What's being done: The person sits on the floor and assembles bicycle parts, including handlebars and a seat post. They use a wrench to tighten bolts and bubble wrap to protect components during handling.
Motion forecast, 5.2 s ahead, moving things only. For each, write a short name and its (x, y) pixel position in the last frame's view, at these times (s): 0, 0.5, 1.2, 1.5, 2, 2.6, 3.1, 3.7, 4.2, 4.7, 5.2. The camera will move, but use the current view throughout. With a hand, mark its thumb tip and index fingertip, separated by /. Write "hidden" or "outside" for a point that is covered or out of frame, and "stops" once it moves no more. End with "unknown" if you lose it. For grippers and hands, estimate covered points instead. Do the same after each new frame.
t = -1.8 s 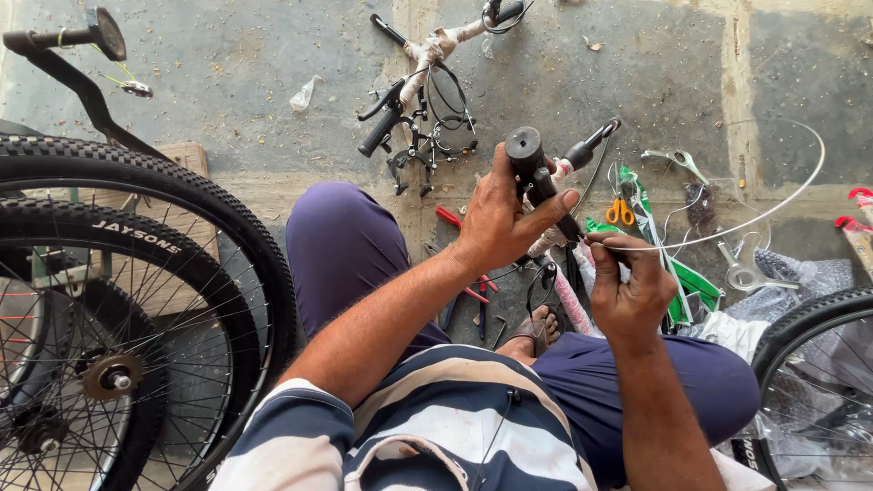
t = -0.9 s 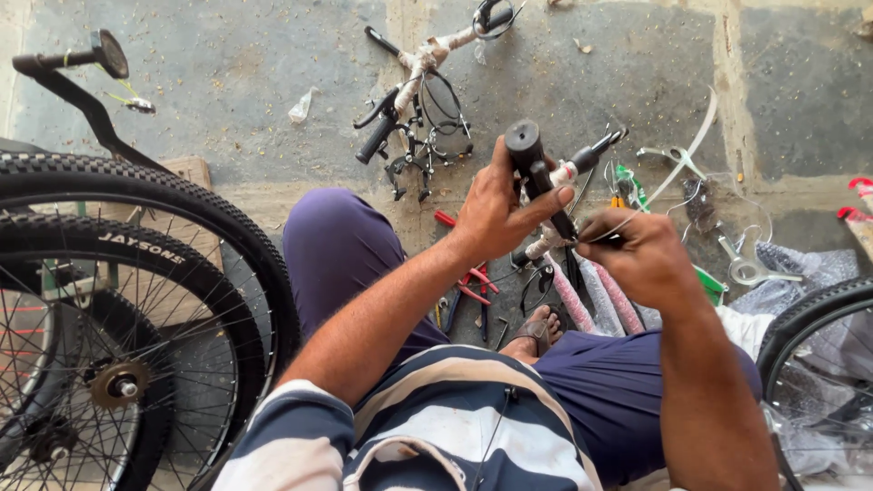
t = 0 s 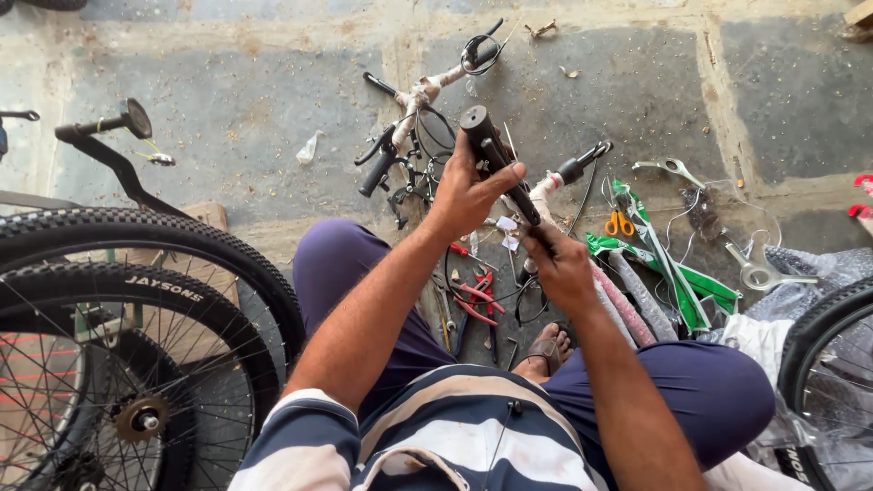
wrapped handlebar with black grips: (536, 207) (529, 196) (528, 192) (531, 194) (530, 194) (535, 205) (542, 215) (549, 216) (542, 214) (536, 208) (473, 232)
left hand: (517, 169)/(493, 142) (498, 152)/(476, 125) (501, 140)/(478, 119) (511, 134)/(475, 102) (510, 135)/(481, 106) (519, 145)/(490, 116) (541, 161)/(511, 126) (555, 164)/(523, 130) (541, 149)/(511, 118) (524, 143)/(496, 114) (427, 234)/(405, 218)
right hand: (522, 251)/(521, 242) (504, 239)/(507, 234) (508, 229)/(504, 222) (508, 233)/(508, 231) (496, 256)/(516, 235) (569, 201)/(567, 196) (575, 196)/(580, 201) (580, 202)/(579, 193) (562, 213)/(560, 199) (533, 234)/(528, 212) (636, 245)/(647, 262)

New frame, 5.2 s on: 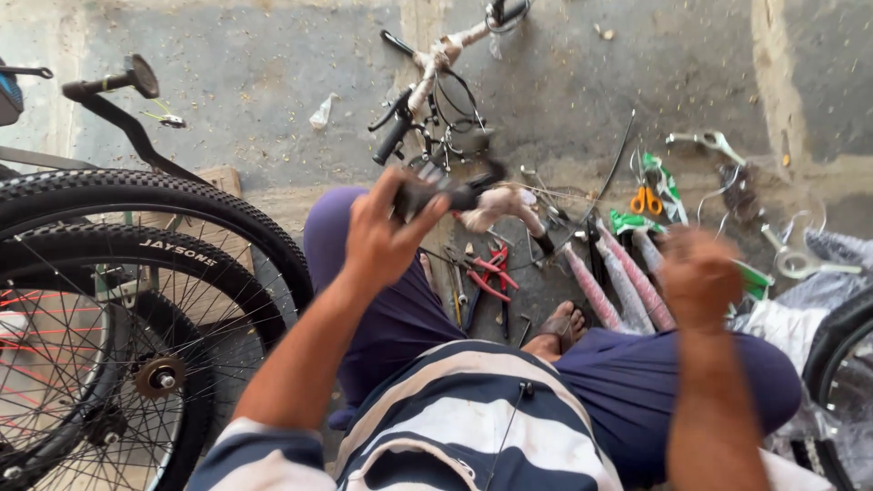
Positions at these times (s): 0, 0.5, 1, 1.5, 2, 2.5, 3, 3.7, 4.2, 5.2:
wrapped handlebar with black grips: (488, 205) (460, 246) stops
thin silver brake cable: hidden (659, 155) (596, 183) (533, 110) (568, 130) (729, 202) (607, 192) (600, 226) hidden hidden
black brake cable housing: (603, 191) (603, 191) (603, 191) (603, 191) (598, 224) (588, 225) (568, 248) (592, 264) (582, 277) (581, 259)
left hand: (441, 205)/(419, 188) (369, 285)/(354, 261) (404, 330)/(434, 287) (439, 115)/(459, 133) (545, 213)/(570, 193) (548, 327)/(556, 323) (540, 288)/(551, 281) (597, 255)/(602, 247) (608, 208)/(604, 199) (592, 167)/(591, 169)
right hand: (664, 224)/(674, 242) (796, 238)/(781, 241) (657, 294)/(638, 275) (804, 420)/(797, 389) (679, 376)/(660, 357) (597, 318)/(601, 308) (541, 336)/(535, 293) (716, 312)/(718, 291) (653, 257)/(653, 238) (650, 213)/(649, 203)

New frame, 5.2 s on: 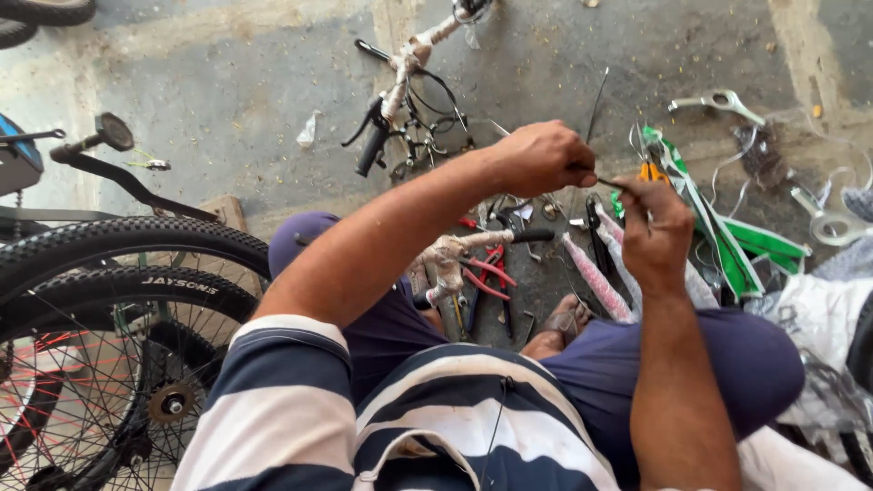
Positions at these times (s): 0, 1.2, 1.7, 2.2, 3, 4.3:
wrapped handlebar with black grips: (447, 247) (447, 247) (447, 247) (437, 255) (432, 271) (449, 272)
black brake cable housing: (570, 252) (561, 252) (536, 194) (517, 186) (543, 219) (500, 204)
left hand: (573, 153)/(575, 154) (516, 211)/(508, 209) (475, 238)/(467, 243) (407, 239)/(406, 235) (420, 252)/(422, 245) (476, 209)/(479, 216)
right hand: (645, 194)/(643, 184) (579, 211)/(564, 200) (531, 236)/(510, 228) (436, 242)/(425, 233) (408, 261)/(394, 254) (626, 266)/(632, 246)

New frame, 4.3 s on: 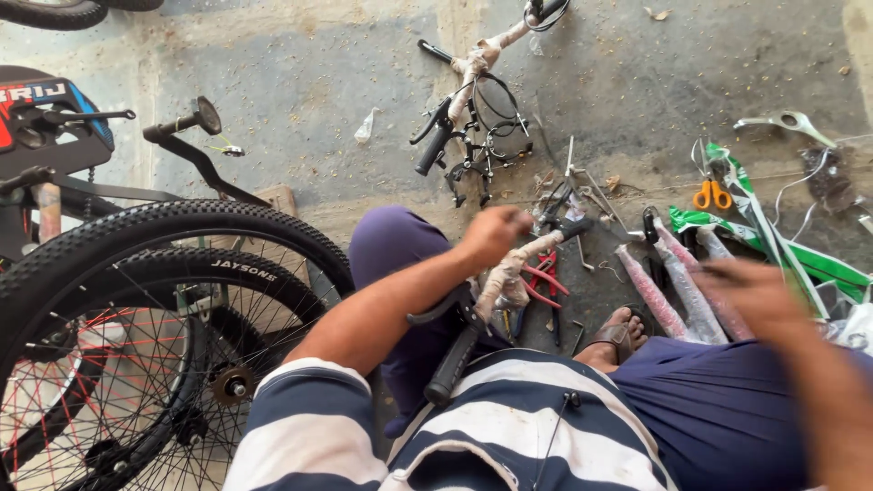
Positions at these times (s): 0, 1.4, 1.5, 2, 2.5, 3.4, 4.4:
black brake cable housing: (559, 211) (542, 195) (548, 197) (558, 213) (557, 302) (563, 284) (525, 297)
left hand: (534, 215)/(533, 222) (522, 204)/(524, 218) (529, 212)/(531, 225) (522, 202)/(530, 230) (554, 235)/(541, 256) (551, 236)/(545, 251) (508, 281)/(492, 246)
right hand: (686, 282)/(691, 263) (688, 319)/(672, 307) (613, 339)/(604, 318) (543, 241)/(552, 229) (557, 255)/(547, 247) (607, 244)/(614, 237) (565, 287)/(573, 271)

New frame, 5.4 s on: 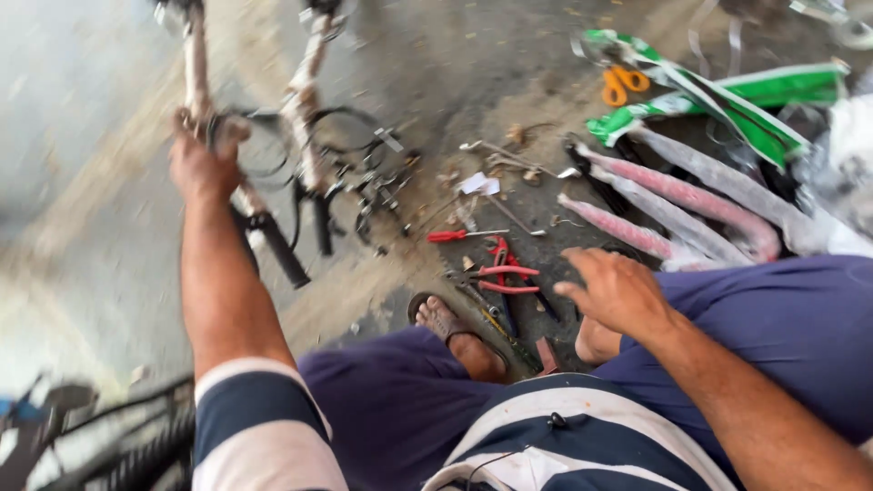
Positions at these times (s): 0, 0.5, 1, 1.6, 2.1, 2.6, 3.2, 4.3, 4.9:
wrapped handlebar with black grips: (216, 147) (254, 144) stops
bubble-wrapped bicycle saddle: hidden hidden hidden outside outside outside outside (404, 318) (429, 301)
right hand: (568, 287)/(575, 249) (578, 262)/(575, 219) (561, 259)/(559, 217) (737, 212)/(748, 199) (783, 39)/outside outside outside (461, 333)/(432, 312) (490, 311)/(442, 307)

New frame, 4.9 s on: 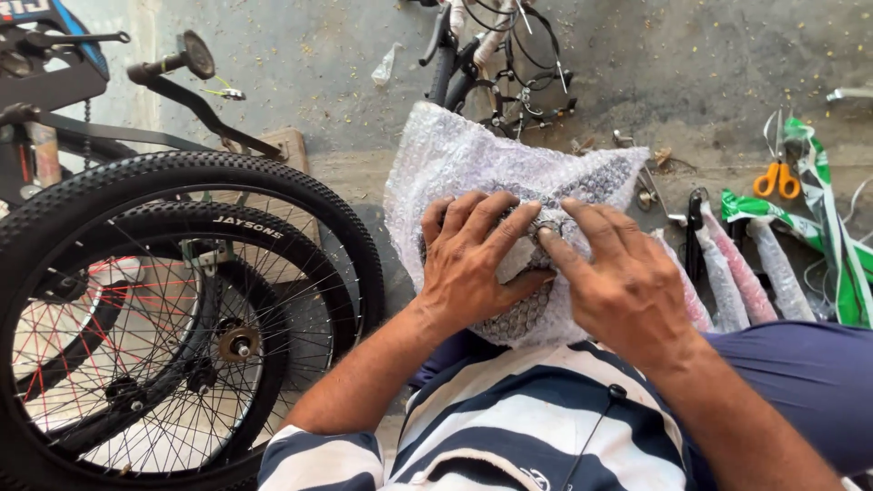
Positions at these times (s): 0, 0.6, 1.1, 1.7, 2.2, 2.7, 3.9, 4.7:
bubble-wrapped bicycle saddle: (511, 225) (487, 240) (487, 239) (507, 242) (454, 261) (440, 275) (472, 230) (491, 219)
yellow screwdriver: (528, 275) (528, 275) (528, 275) (528, 275) (528, 275) (528, 275) (639, 247) (589, 264)
left hand: (543, 278)/(530, 207) (502, 294)/(516, 257) (498, 319)/(488, 294) (496, 278)/(484, 238) (511, 250)/(510, 154) (478, 259)/(510, 183) (416, 133)/(404, 120) (447, 101)/(438, 92)
right hand: (582, 260)/(551, 227) (524, 285)/(519, 269) (517, 313)/(533, 287) (520, 325)/(531, 274) (527, 304)/(480, 292) (574, 212)/(579, 199) (623, 260)/(621, 216) (631, 299)/(644, 285)

